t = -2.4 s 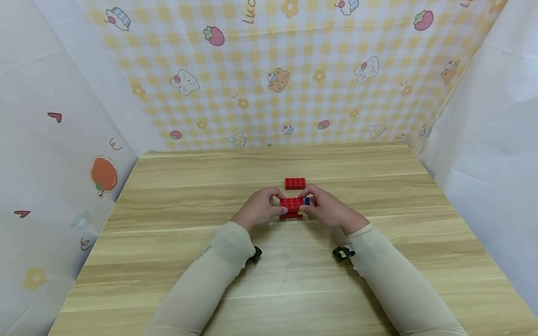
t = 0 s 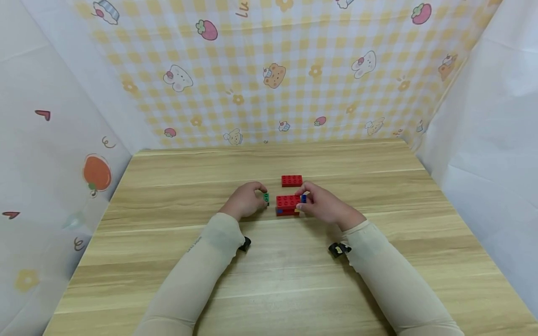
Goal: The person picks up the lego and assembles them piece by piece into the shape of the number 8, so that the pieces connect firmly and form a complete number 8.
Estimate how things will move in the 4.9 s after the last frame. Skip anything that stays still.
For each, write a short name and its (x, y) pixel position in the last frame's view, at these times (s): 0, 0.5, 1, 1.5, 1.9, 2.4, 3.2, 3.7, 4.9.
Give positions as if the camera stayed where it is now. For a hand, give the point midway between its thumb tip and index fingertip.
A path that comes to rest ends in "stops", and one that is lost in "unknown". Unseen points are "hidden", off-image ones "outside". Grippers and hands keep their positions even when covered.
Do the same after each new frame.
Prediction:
small green lego brick: (266, 199) (266, 197) (270, 193) (274, 193) (278, 196) stops
left hand: (264, 200) (265, 199) (268, 194) (273, 196) (276, 198) stops

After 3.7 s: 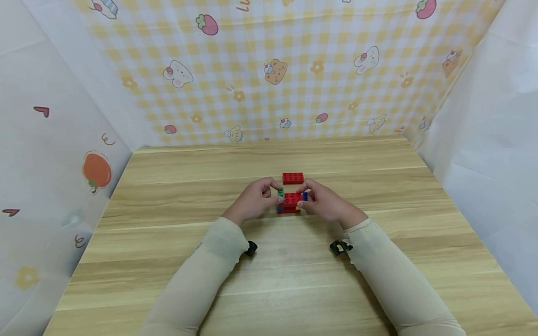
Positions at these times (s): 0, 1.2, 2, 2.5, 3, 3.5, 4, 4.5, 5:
right hand: (295, 199) (295, 199) (304, 197) (304, 199) (305, 199) (306, 194) (302, 193) (299, 194) (297, 194)

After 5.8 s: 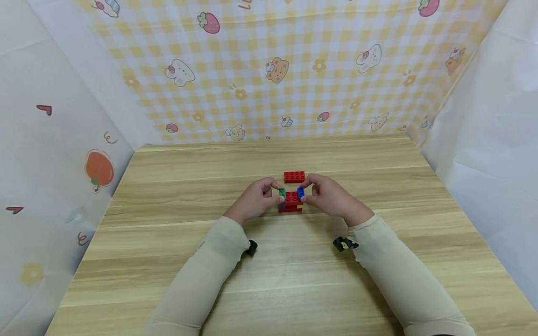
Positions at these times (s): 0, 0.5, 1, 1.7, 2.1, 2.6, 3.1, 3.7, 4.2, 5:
right hand: (298, 194) (298, 194) (298, 194) (299, 179) (300, 176) (299, 173) (299, 174) (298, 176) (299, 176) (303, 174)

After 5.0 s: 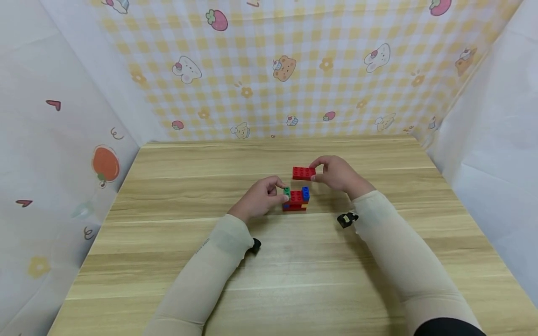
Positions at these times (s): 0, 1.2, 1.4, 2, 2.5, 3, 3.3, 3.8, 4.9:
long red lego brick: (303, 174) (299, 182) (297, 184) (297, 188) stops
right hand: (308, 174) (304, 183) (303, 185) (303, 189) stops

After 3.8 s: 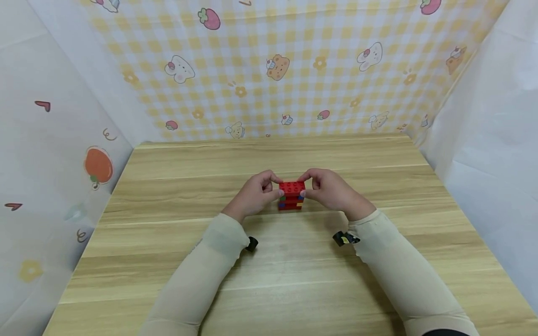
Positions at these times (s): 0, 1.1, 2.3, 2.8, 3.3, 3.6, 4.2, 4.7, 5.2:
small blue lego brick: (300, 199) (300, 199) (300, 199) (302, 194) (301, 189) (300, 188) (299, 183) (297, 188) (297, 188)
long red lego brick: (292, 189) (292, 189) (291, 188) (292, 183) (291, 179) (290, 177) (289, 175) (287, 181) (288, 181)
right hand: (297, 189) (297, 190) (297, 188) (295, 182) (294, 178) (294, 176) (293, 182) (291, 192) (291, 193)

